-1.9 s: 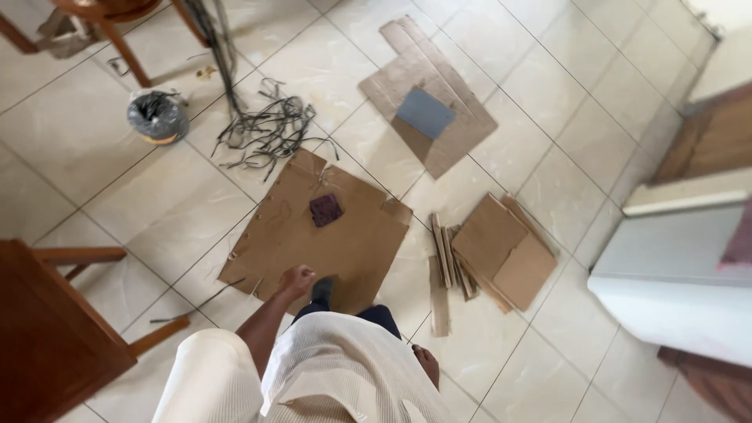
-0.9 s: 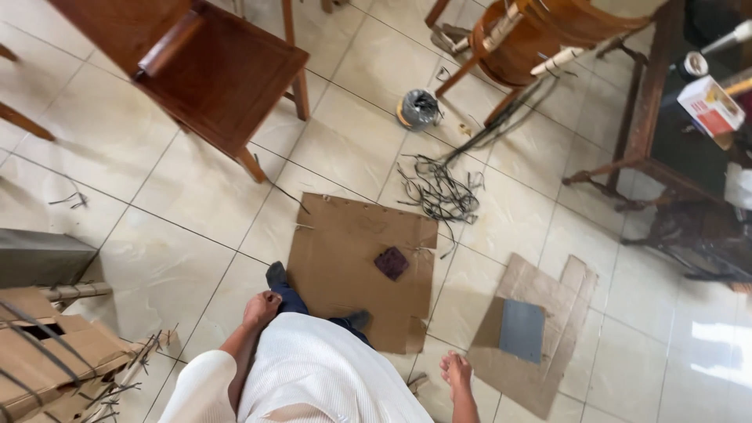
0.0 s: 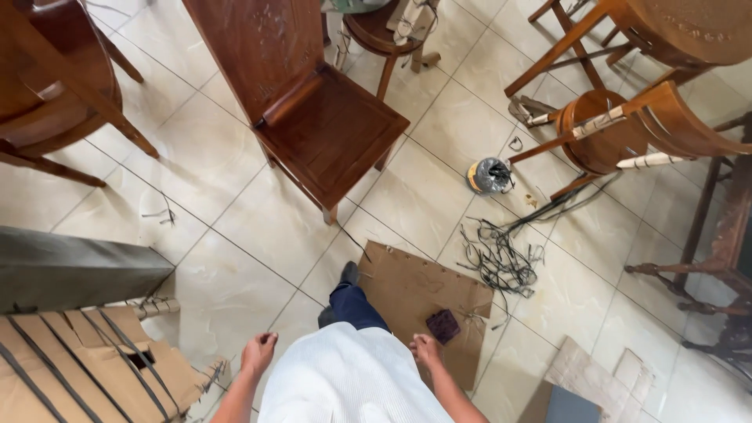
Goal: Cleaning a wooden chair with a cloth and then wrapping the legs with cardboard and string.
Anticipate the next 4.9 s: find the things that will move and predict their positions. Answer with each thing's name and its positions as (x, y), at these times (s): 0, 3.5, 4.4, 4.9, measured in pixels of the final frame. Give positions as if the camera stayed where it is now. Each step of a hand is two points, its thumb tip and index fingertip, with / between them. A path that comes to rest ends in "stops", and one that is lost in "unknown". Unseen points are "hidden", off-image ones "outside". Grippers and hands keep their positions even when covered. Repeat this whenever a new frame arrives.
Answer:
carved wooden chair: (317, 118) (425, 305) (486, 304) (482, 316)
right hand: (413, 334)/(411, 335) (448, 422)/outside (459, 396)/(451, 411) (421, 379)/(408, 414)

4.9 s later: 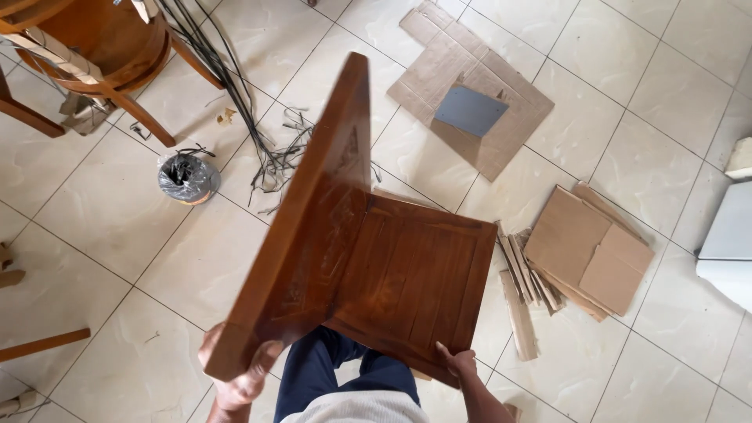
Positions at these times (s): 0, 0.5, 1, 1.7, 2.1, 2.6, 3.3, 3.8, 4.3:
carved wooden chair: (370, 270) (366, 269) (376, 288) (364, 276) stops
left hand: (278, 336)/(258, 335) (252, 347)/(250, 346) (253, 354)/(246, 343) (353, 414)/(338, 402) (383, 400)/(376, 396) (482, 383)/(472, 375) (476, 234)/(467, 230) (494, 261)/(487, 268) (562, 237)/(556, 241)
right hand: (437, 342)/(471, 353) (429, 348)/(455, 361) (427, 412)/(430, 410) outside outside (603, 401)/(596, 409) (582, 252)/(579, 260) (569, 134)/(570, 139) (493, 97)/(496, 99)

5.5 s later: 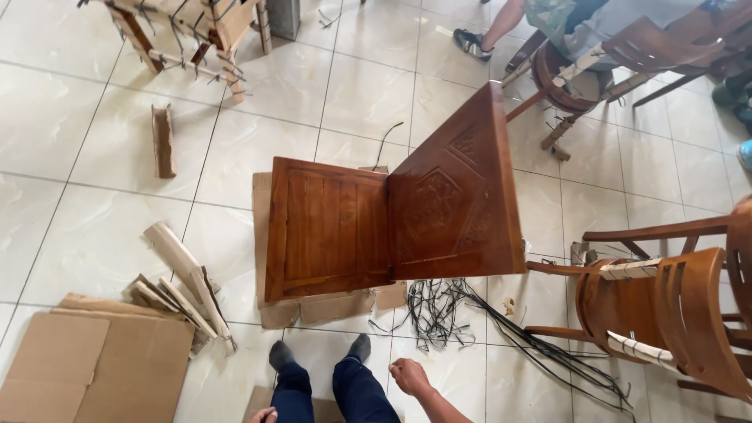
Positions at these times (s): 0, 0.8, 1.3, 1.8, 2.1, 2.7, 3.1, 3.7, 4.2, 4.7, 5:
small gray-topped stool: outside outside outside outside outside outside (313, 411) (326, 363) (330, 388) (321, 390) (323, 372)
notched pale cardboard sheet: (323, 411) (323, 411) (323, 411) (313, 405) (310, 406) (307, 392) (313, 372) (323, 369) (322, 348) stops
left hand: (284, 399)/(281, 392) (307, 376)/(303, 369) (279, 298)/(256, 287) (285, 291)/(265, 277) (284, 293)/(266, 280) (282, 286)/(258, 272) (278, 279)/(267, 268) (274, 281)/(267, 268) (279, 283)/(271, 269) (260, 265)/(248, 258) (270, 264)/(258, 253)
right hand: (391, 366)/(393, 369) (369, 369)/(370, 370) (342, 378)/(346, 372) (324, 401)/(326, 392) (324, 399)/(325, 395) (320, 388)/(319, 388) (316, 374)/(316, 376) (334, 353)/(349, 344) (351, 378)/(362, 375) (341, 384)/(346, 377) (339, 369)/(344, 362)

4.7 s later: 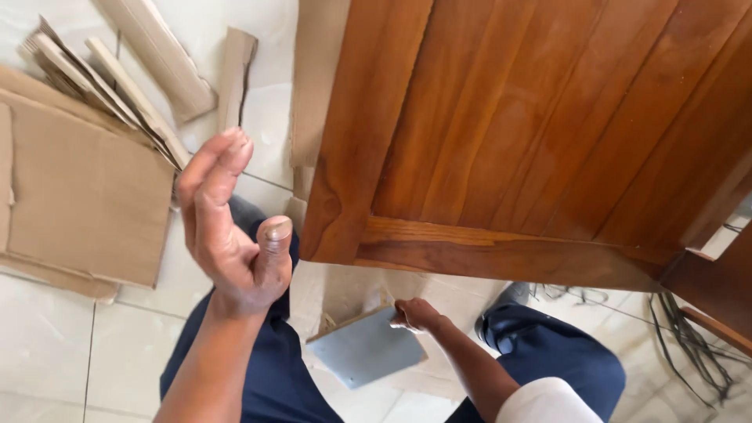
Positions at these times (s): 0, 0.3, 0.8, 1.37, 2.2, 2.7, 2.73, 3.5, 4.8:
dark purple cloth: hidden hidden hidden (474, 220) (474, 220) (472, 209) (472, 208) (470, 193) outside
small gray-topped stool: (367, 348) (378, 340) (382, 341) (385, 373) (394, 412) hidden hidden hidden hidden
left hand: (277, 227)/(238, 153) (322, 268)/(270, 186) (421, 403)/(390, 334) (469, 419)/(458, 388) (409, 296)/(410, 250) (408, 294)/(432, 257) (407, 294)/(431, 257) (407, 261)/(457, 234) (414, 261)/(401, 183)
right hand: (393, 324)/(401, 314) (397, 311)/(406, 299) (392, 316)/(402, 300) (395, 321)/(403, 299) (421, 217)/(436, 195) (444, 174)/(466, 148) (444, 169)/(465, 146) (463, 190)/(465, 163) (553, 413)/(545, 390)

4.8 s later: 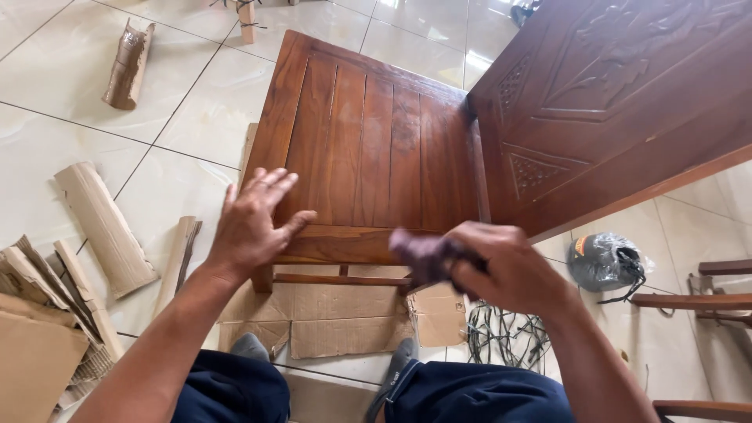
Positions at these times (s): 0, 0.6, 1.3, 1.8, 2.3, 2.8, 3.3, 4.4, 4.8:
carved wooden chair: (411, 153) (411, 153) (411, 153) (411, 153) (411, 153) (411, 153) (411, 153) (419, 125) (417, 112)
dark purple cloth: (429, 256) (405, 198) (445, 192) (419, 187) (333, 211) (248, 230) (400, 233) (472, 168) (489, 149)
left hand: (322, 234)/(302, 179) (269, 199)/(241, 181) (285, 222)/(242, 176) (280, 224)/(242, 178) (263, 221)/(237, 181) (235, 200)/(223, 167) (274, 205)/(248, 167) (300, 142)/(265, 125) (313, 129)/(302, 136)
right hand: (444, 285)/(436, 280) (388, 225)/(402, 186) (415, 212)/(428, 182) (388, 224)/(393, 185) (328, 263)/(313, 212) (248, 291)/(230, 229) (367, 290)/(369, 232) (441, 191)/(449, 165) (460, 165)/(459, 148)

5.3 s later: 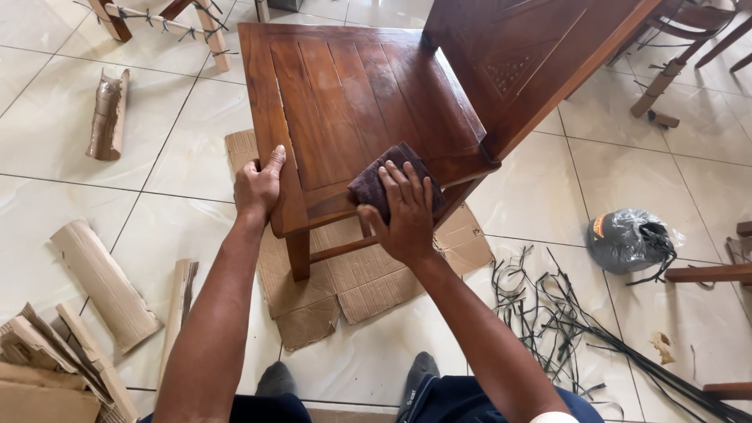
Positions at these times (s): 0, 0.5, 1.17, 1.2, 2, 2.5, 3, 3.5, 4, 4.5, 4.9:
carved wooden chair: (388, 118) (385, 129) (385, 161) (385, 161) (379, 156) (381, 160) (398, 162) (351, 189) (324, 203) (328, 191) (328, 191)
dark purple cloth: (394, 182) (437, 175) (488, 170) (484, 172) (406, 270) (413, 271) (480, 257) (476, 257) (480, 260) (344, 268) (384, 189)
left hand: (283, 150)/(277, 171) (292, 182)/(295, 196) (346, 263)/(347, 267) (344, 260)/(345, 260) (277, 116)/(254, 105) (258, 107)/(231, 120) (267, 157)/(234, 170) (229, 248)/(186, 264) (228, 313)/(180, 316) (302, 263)/(289, 221) (304, 263)/(291, 222)
right hand: (357, 214)/(381, 172) (431, 181)/(425, 168) (481, 184)/(482, 171) (476, 189)/(480, 176) (360, 310)/(388, 262) (369, 303)/(394, 263) (443, 305)/(469, 254) (457, 296)/(464, 251) (442, 302)/(455, 246) (321, 333)/(319, 268) (363, 222)/(362, 187)

